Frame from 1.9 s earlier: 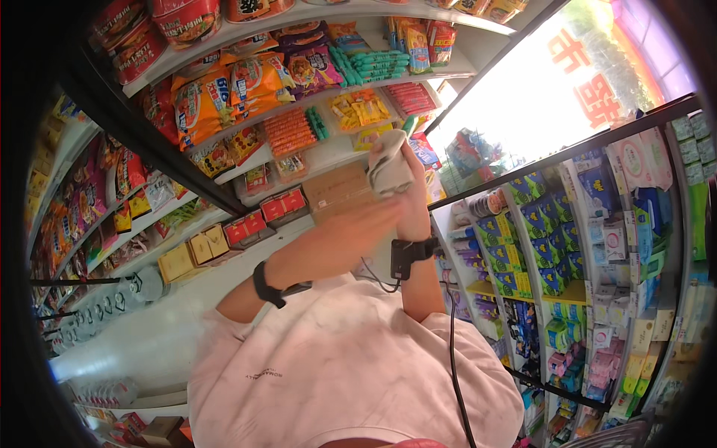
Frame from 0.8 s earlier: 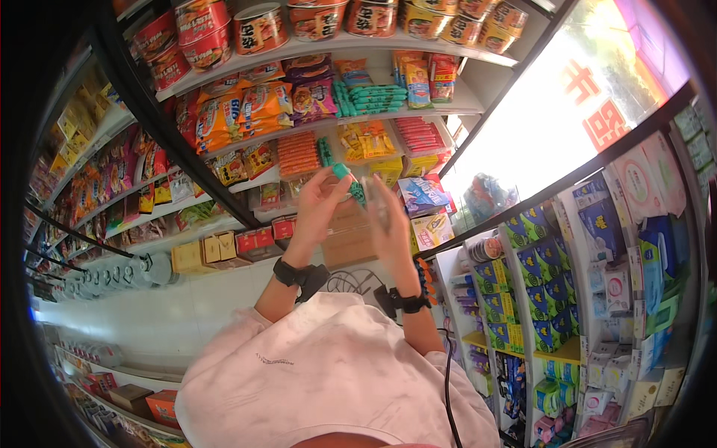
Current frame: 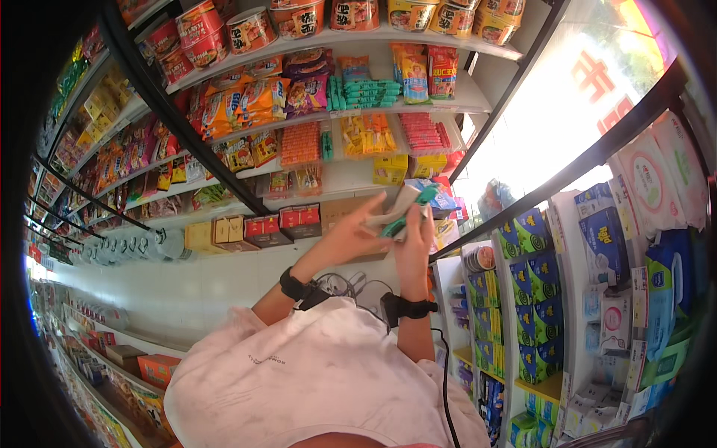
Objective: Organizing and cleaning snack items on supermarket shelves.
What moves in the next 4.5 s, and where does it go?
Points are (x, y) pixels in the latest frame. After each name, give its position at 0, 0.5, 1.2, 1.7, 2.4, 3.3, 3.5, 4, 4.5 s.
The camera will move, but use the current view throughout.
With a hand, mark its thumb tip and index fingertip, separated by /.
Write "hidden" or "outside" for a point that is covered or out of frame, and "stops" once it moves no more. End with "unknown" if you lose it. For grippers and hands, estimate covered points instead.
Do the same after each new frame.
grey-white cleaning cloth: (401, 205) (404, 175) (344, 159) (362, 137) (363, 118) (380, 137) (377, 140) (342, 154) (332, 167)
teal-wrapped snack stick: (408, 213) (379, 199) (355, 154) (368, 123) (343, 97) (328, 92) (328, 92) hidden hidden
left hand: (384, 233)/(383, 200) (362, 215)/(363, 213) (339, 182)/(341, 185) (348, 145)/(348, 147) (352, 98)/(344, 102) (330, 100)/(324, 93) (331, 100)/(325, 94) (332, 149)/(334, 142) (320, 166)/(329, 150)
right hand: (412, 209)/(407, 201) (423, 166)/(413, 163) (353, 156)/(350, 159) (370, 125)/(365, 133) (357, 115)/(362, 115) (379, 124)/(380, 134) (377, 128)/(377, 135) (356, 139)/(350, 135) (348, 155)/(349, 154)

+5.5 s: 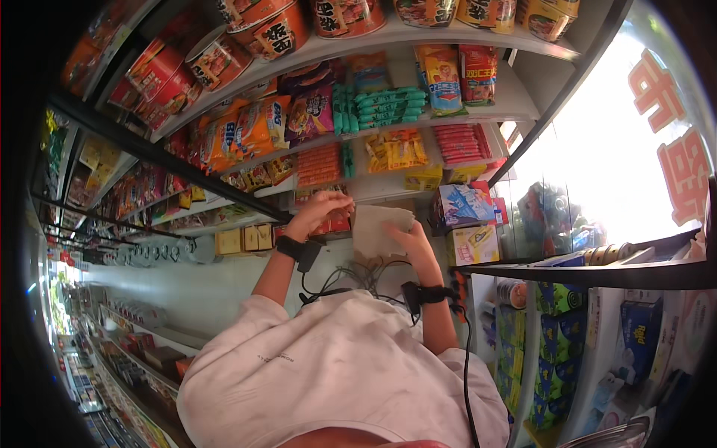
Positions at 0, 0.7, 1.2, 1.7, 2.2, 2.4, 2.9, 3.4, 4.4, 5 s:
grey-white cleaning cloth: (379, 230) (358, 196) (352, 165) (364, 173) (385, 190) (387, 185) (407, 205) (433, 242) (288, 269) (322, 263)
teal-wrapped snack stick: hidden (351, 167) (349, 158) (349, 167) (356, 202) (348, 199) (362, 208) (422, 248) (278, 249) (301, 229)
left hand: (350, 203)/(352, 205) (354, 173)/(355, 177) (355, 165)/(352, 170) (350, 161)/(351, 169) (354, 192)/(357, 199) (344, 206)/(355, 198) (341, 208)/(361, 202) (382, 271)/(390, 268) (264, 237)/(271, 232) (282, 217)/(289, 202)
right hand: (394, 222)/(389, 217) (362, 193)/(364, 189) (344, 173)/(353, 159) (359, 183)/(364, 177) (397, 176)/(390, 178) (399, 168)/(390, 178) (454, 218)/(440, 167) (456, 248)/(440, 222) (283, 272)/(291, 255) (318, 261)/(330, 253)

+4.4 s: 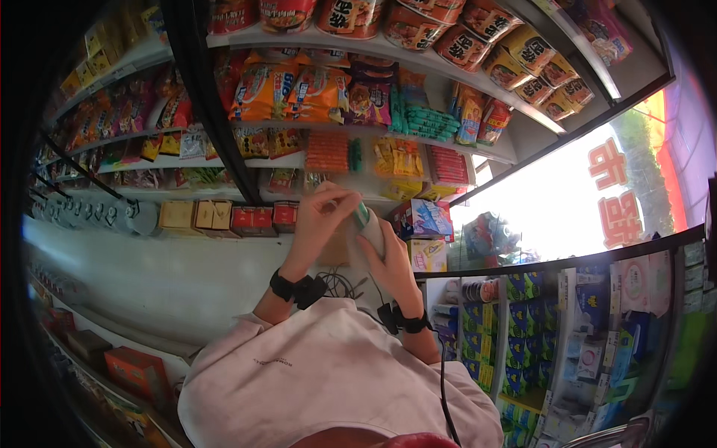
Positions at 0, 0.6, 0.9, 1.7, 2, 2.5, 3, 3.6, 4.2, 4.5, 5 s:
grey-white cleaning cloth: (369, 237) (390, 238) (422, 238) (428, 189) (407, 156) (405, 145) (413, 164) (384, 205) (365, 209) (372, 207) (441, 214)
teal-wrapped snack stick: (363, 216) (378, 202) (418, 193) (430, 164) (404, 119) (404, 111) (400, 117) hidden hidden hidden hidden
teal-wrapped snack stick: hidden hidden hidden hidden hidden hidden hidden hidden (349, 158) (354, 162) (422, 225)
left hand: (357, 201)/(358, 198) (369, 186)/(368, 175) (412, 177)/(414, 162) (429, 162)/(424, 162) (413, 117)/(402, 104) (410, 108)/(411, 99) (407, 124)/(409, 119) (369, 179)/(365, 184) (348, 167)/(345, 166) (355, 167)/(352, 169) (431, 197)/(439, 187)
right hand: (363, 240)/(372, 224) (390, 235)/(395, 231) (437, 221)/(420, 225) (433, 184)/(431, 185) (412, 148)/(415, 151) (409, 135)/(412, 139) (422, 157)/(419, 160) (391, 199)/(386, 199) (371, 204)/(365, 205) (382, 203)/(373, 203) (454, 207)/(445, 203)

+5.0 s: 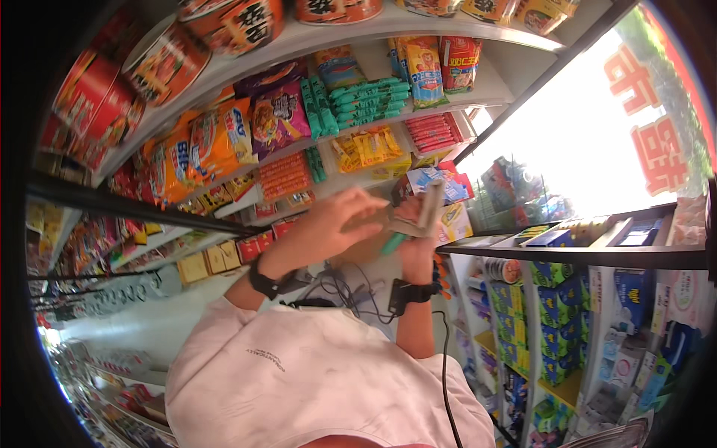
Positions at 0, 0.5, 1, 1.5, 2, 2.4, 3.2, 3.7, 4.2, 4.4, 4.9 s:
grey-white cleaning cloth: (420, 216) (455, 242) (496, 275) (457, 254) (410, 252) (394, 275) (476, 310) (526, 335) (432, 321) (413, 306) (379, 299)
teal-wrapped snack stick: (398, 239) (408, 248) (421, 259) (435, 272) (375, 282) (356, 298) (417, 325) (478, 342) (426, 295) (402, 286) (339, 258)
left hand: (375, 232)/(385, 212) outside outside outside outside outside (405, 339)/(405, 309) (455, 353)/(455, 340) (434, 309)/(431, 289) (406, 292)/(405, 273) (310, 253)/(308, 212)
right hand: (436, 202)/(422, 200) (523, 259)/(496, 269) (517, 272)/(492, 278) (476, 252)/(466, 231) (442, 243)/(421, 229) (428, 254)/(395, 260) (519, 309)/(489, 294) (542, 324)/(525, 327) (427, 315)/(430, 299) (407, 308)/(413, 294) (376, 267)/(364, 269)

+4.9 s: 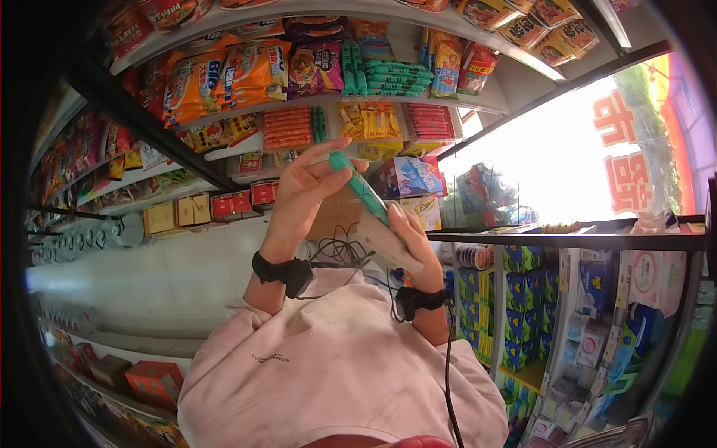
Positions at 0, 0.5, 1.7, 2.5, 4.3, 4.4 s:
grey-white cleaning cloth: (388, 240) (417, 184) (448, 124) (338, 163) (347, 198) (347, 198)
teal-wrapped snack stick: (363, 190) (387, 166) (346, 57) hidden hidden hidden
left hand: (348, 173)/(348, 141) (360, 158)/(360, 141) (358, 60)/(357, 59) (307, 146)/(304, 152) (315, 140)/(311, 133) (315, 140)/(311, 132)
right hand: (392, 206)/(375, 211) (433, 165)/(418, 166) (461, 115)/(450, 111) (350, 146)/(342, 150) (360, 194)/(352, 194) (361, 194)/(352, 195)

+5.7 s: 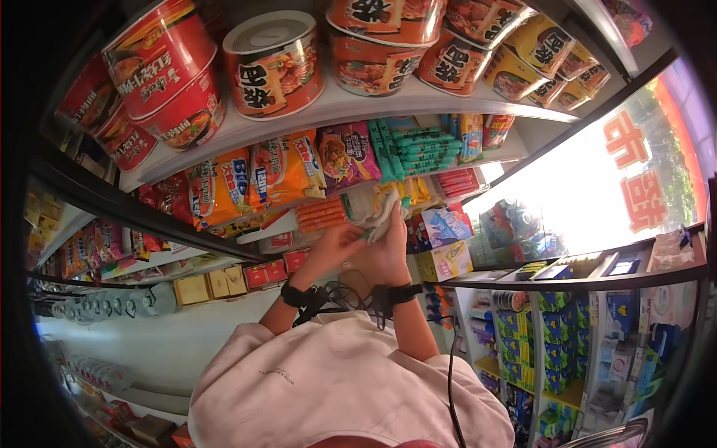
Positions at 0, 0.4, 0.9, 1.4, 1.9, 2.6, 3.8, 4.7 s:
grey-white cleaning cloth: (382, 216) (425, 212) (444, 224) (455, 277) (476, 304) (447, 314) (413, 259) (379, 186)
teal-wrapped snack stick: (388, 215) (382, 237) (434, 241) (461, 267) (476, 296) (435, 286) (394, 201) (370, 142)
left hand: (361, 241)/(360, 232) (363, 246)/(368, 236) (393, 269)/(398, 251) (452, 273)/(456, 251) (473, 300)/(475, 293) (439, 284)/(430, 259) (404, 214)/(375, 192) (380, 146)/(365, 130)
right hand: (398, 203)/(382, 202) (446, 205)/(432, 199) (459, 221)/(445, 213) (452, 282)/(456, 264) (472, 309)/(474, 294) (446, 311)/(446, 300) (412, 248)/(413, 239) (383, 174)/(383, 168)

